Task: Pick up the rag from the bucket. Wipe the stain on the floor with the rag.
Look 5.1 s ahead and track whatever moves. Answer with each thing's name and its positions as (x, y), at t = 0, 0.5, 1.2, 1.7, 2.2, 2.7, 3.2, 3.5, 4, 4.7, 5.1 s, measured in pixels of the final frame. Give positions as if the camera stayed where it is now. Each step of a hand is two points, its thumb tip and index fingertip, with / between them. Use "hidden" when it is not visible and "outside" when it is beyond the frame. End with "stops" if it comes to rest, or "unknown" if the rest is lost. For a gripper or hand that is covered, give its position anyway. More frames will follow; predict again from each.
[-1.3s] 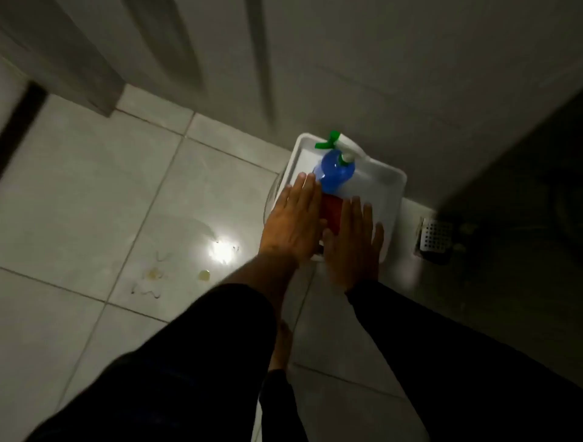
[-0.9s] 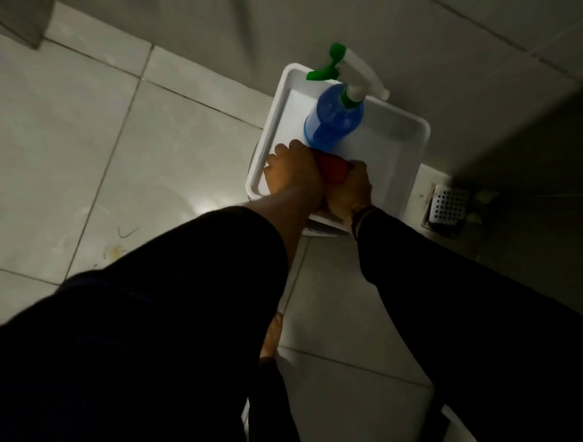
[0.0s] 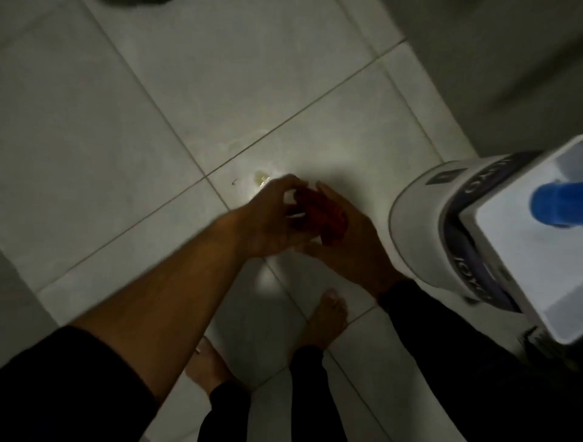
red rag: (321, 215) (251, 170) (237, 165) (254, 142) (272, 167) (294, 238) (214, 175) (292, 136) (282, 164) (270, 211) (322, 255)
left hand: (295, 183)/(310, 204) (209, 210)/(187, 194) (205, 213)/(189, 194) (204, 213)/(188, 193) (204, 214)/(188, 194) (203, 214)/(187, 194) (202, 214)/(188, 194) (202, 214)/(187, 194) (203, 213)/(188, 193) (203, 215)/(189, 194) (223, 238)/(212, 223)
right hand: (298, 242)/(308, 187) (253, 181)/(250, 153) (221, 182)/(221, 158) (243, 156)/(248, 131) (263, 192)/(266, 169) (280, 243)/(292, 224) (210, 181)/(207, 169) (278, 138)/(291, 120) (266, 171)/(271, 151) (259, 220)/(263, 198) (315, 260)/(321, 249)

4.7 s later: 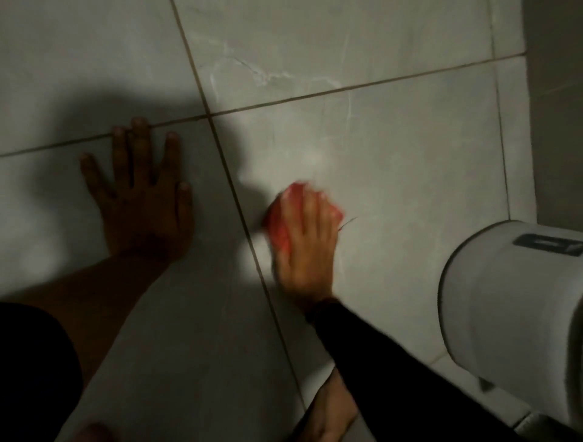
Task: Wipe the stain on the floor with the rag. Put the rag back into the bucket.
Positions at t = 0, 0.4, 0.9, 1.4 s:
red rag: (302, 217) (368, 311) outside outside
left hand: (179, 186)/(162, 136) (223, 249)/(198, 209) outside outside
right hand: (281, 226)/(299, 192) (363, 321)/(366, 300) outside outside

